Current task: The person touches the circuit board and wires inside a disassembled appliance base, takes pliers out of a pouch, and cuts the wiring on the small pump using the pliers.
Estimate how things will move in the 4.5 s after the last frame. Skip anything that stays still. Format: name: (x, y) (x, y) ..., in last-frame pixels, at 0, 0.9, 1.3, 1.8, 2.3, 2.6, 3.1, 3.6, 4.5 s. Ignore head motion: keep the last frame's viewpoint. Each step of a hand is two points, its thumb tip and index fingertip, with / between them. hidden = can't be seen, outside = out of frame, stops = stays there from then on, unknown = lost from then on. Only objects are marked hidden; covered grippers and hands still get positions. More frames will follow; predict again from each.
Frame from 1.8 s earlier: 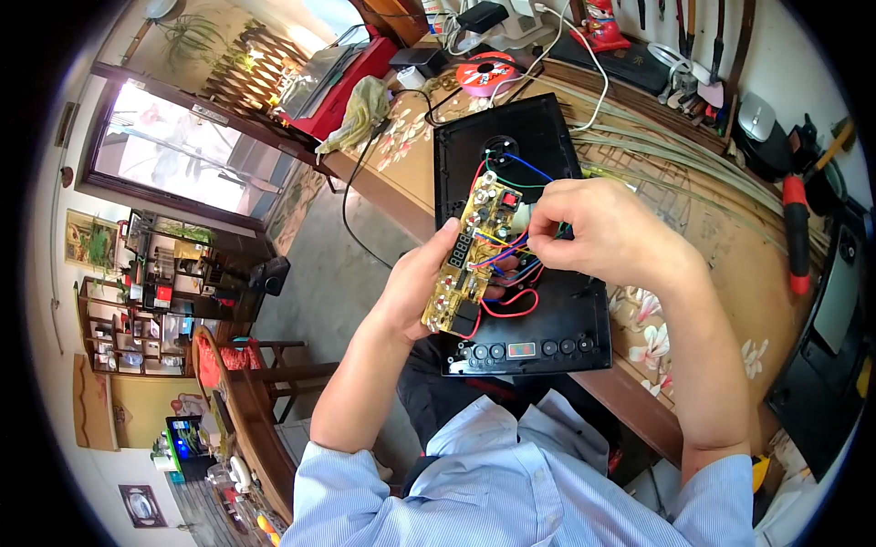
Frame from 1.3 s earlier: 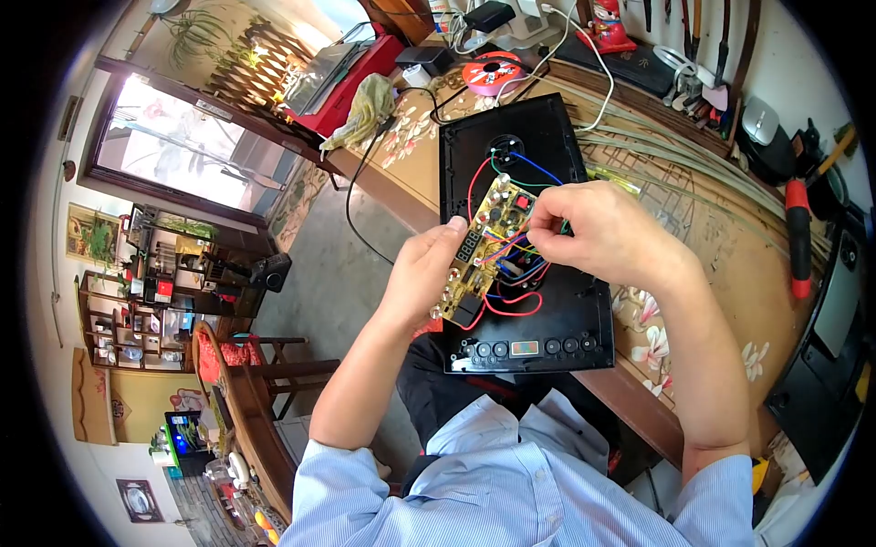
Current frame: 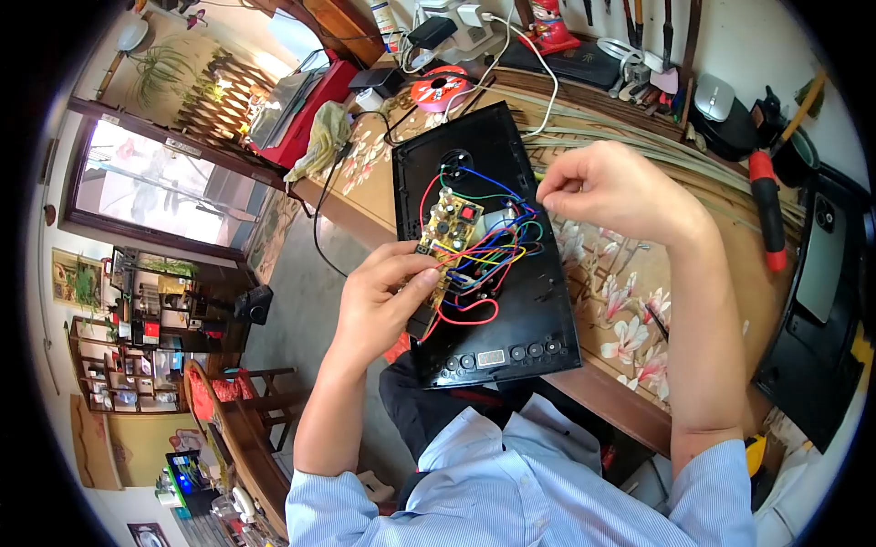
green and yellow circuit board: (441, 253) (444, 264) (449, 260) (459, 266) (466, 270) (469, 275) (461, 269) stops
bundle of colored wires: (493, 256) (493, 256) (493, 256) (516, 255) (519, 257) (523, 256) (517, 265) stops
left hand: (433, 277)/(431, 263) (440, 308)/(444, 295) (442, 306)/(445, 294) (452, 309)/(458, 294) (456, 313)/(464, 297) (458, 317)/(467, 300) (456, 312)/(462, 295) (454, 309)/(458, 295) (452, 315)/(457, 301)
right hand: (551, 198)/(549, 194) (564, 220)/(562, 215) (557, 211)/(550, 201) (554, 201)/(545, 196) (554, 203)/(544, 198) (554, 202)/(545, 199) (532, 222)/(530, 217) (531, 218)/(530, 216) (528, 215)/(528, 211)

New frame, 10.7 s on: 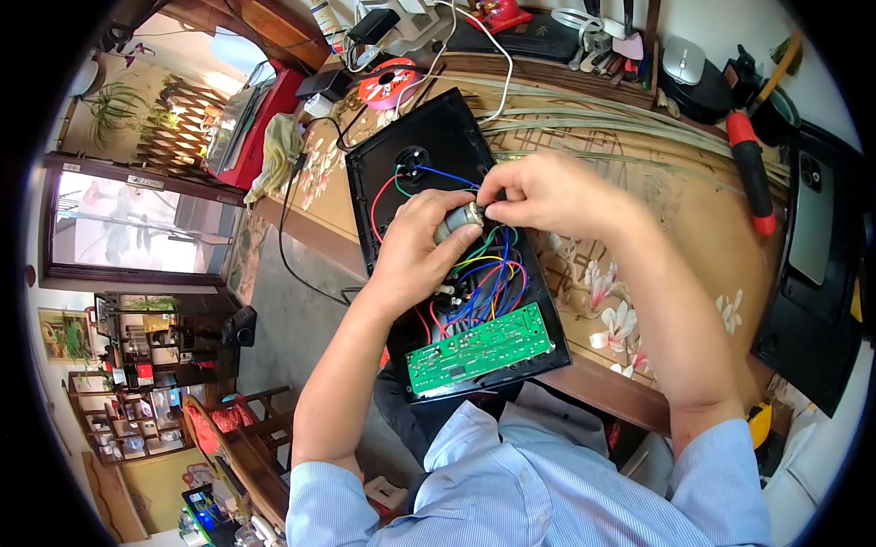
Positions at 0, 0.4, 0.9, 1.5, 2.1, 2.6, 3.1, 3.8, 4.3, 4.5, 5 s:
small cylindrical pump: (460, 220) (462, 219) (459, 220) (455, 220) (444, 228) stops
blue-gray zippered pouch: hidden hidden hidden hidden hidden hidden hidden (314, 529) (580, 519) (588, 530) (595, 536)
right hand: (496, 213)/(493, 202) (494, 209)/(490, 203) (493, 212)/(491, 205) (499, 203)/(494, 183) unknown

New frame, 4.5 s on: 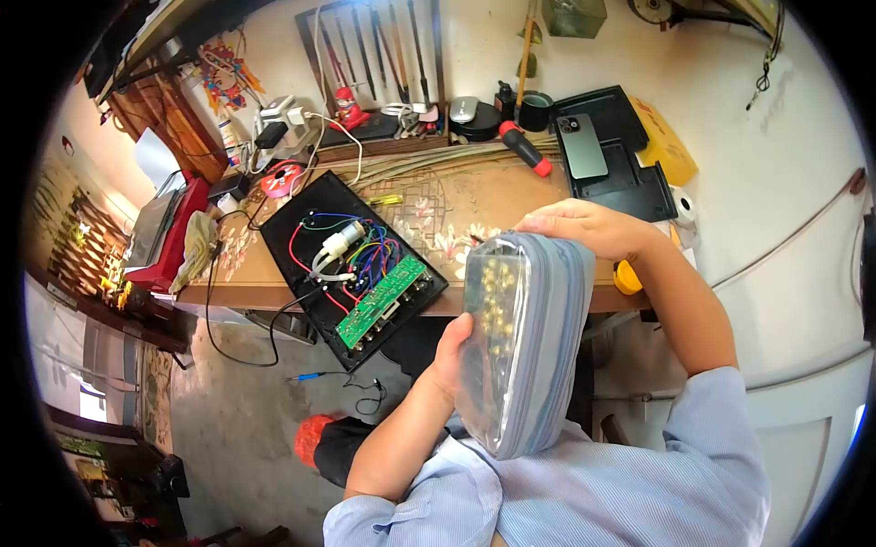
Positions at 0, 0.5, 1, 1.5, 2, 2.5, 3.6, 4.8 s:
blue-gray zippered pouch: (524, 339) (542, 356) (553, 301) (534, 236) (536, 260) (534, 253) (514, 236) (534, 232)
green-handled needle-nose pliers: hidden hidden hidden hidden hidden hidden (577, 212) (556, 227)
left hand: (458, 310)/(521, 307) (486, 328)/(535, 328) (495, 277)/(543, 280) (462, 234)/(517, 225) (475, 245)/(525, 229) (477, 249)/(519, 232) (454, 236)/(497, 222) (464, 231)/(504, 215)
right hand: (530, 219)/(513, 237) (574, 262)/(563, 264) (607, 236)/(612, 225) (590, 301)/(593, 286) (580, 285)/(606, 270) (588, 273)/(609, 269) (580, 246)/(606, 240) (603, 220)/(569, 229)

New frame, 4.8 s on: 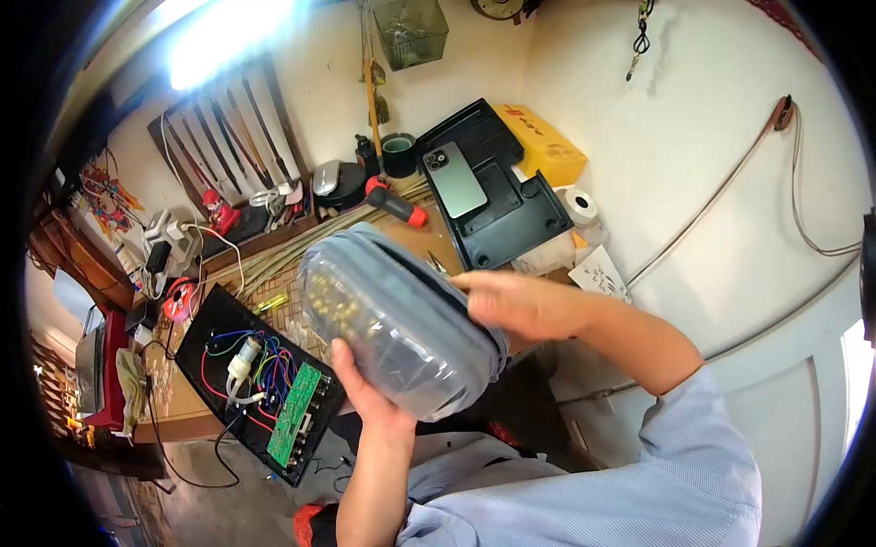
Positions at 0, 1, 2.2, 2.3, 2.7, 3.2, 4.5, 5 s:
blue-gray zippered pouch: (401, 321) (556, 110) (549, 114) stops
green-handled needle-nose pliers: (437, 264) (437, 264) (437, 264) (437, 264) (439, 288) (448, 287) (306, 335) (292, 334)
dark metal tweezers: hidden (362, 345) (363, 328) (374, 328) (380, 325) stops
left hand: (333, 341)/(373, 303) (400, 486)/(412, 459) (240, 388)/(235, 378) (238, 369)/(229, 358) (252, 354)/(242, 338) (252, 356)/(244, 341) (249, 361)/(235, 346) (254, 352)/(245, 342)
right hand: (463, 298)/(440, 302) (576, 95)/(579, 77) (390, 343)/(391, 325) (395, 333)/(393, 317) (442, 315)/(452, 298) (456, 313)/(464, 296) (329, 347)/(319, 352) (315, 341)/(311, 353)

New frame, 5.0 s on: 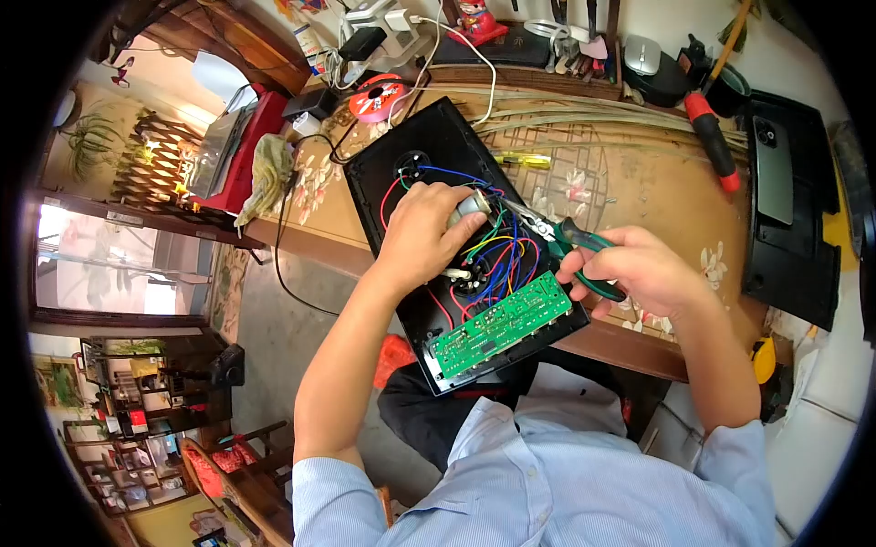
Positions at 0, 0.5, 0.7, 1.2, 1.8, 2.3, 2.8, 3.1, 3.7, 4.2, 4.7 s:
green-handled needle-nose pliers: (564, 239) (565, 227) (562, 221) (563, 210) (559, 212) (557, 211) (559, 211) (556, 209) (554, 209) stops
right hand: (591, 268)/(568, 271) (591, 259)/(570, 265) (579, 250)/(564, 261) (581, 244)/(569, 248) (571, 246)/(562, 248) (572, 248)/(564, 249) (574, 247)/(567, 248) (570, 246)/(568, 246) (576, 249)/(576, 249) (569, 253)/(574, 257) (563, 254)/(579, 256)

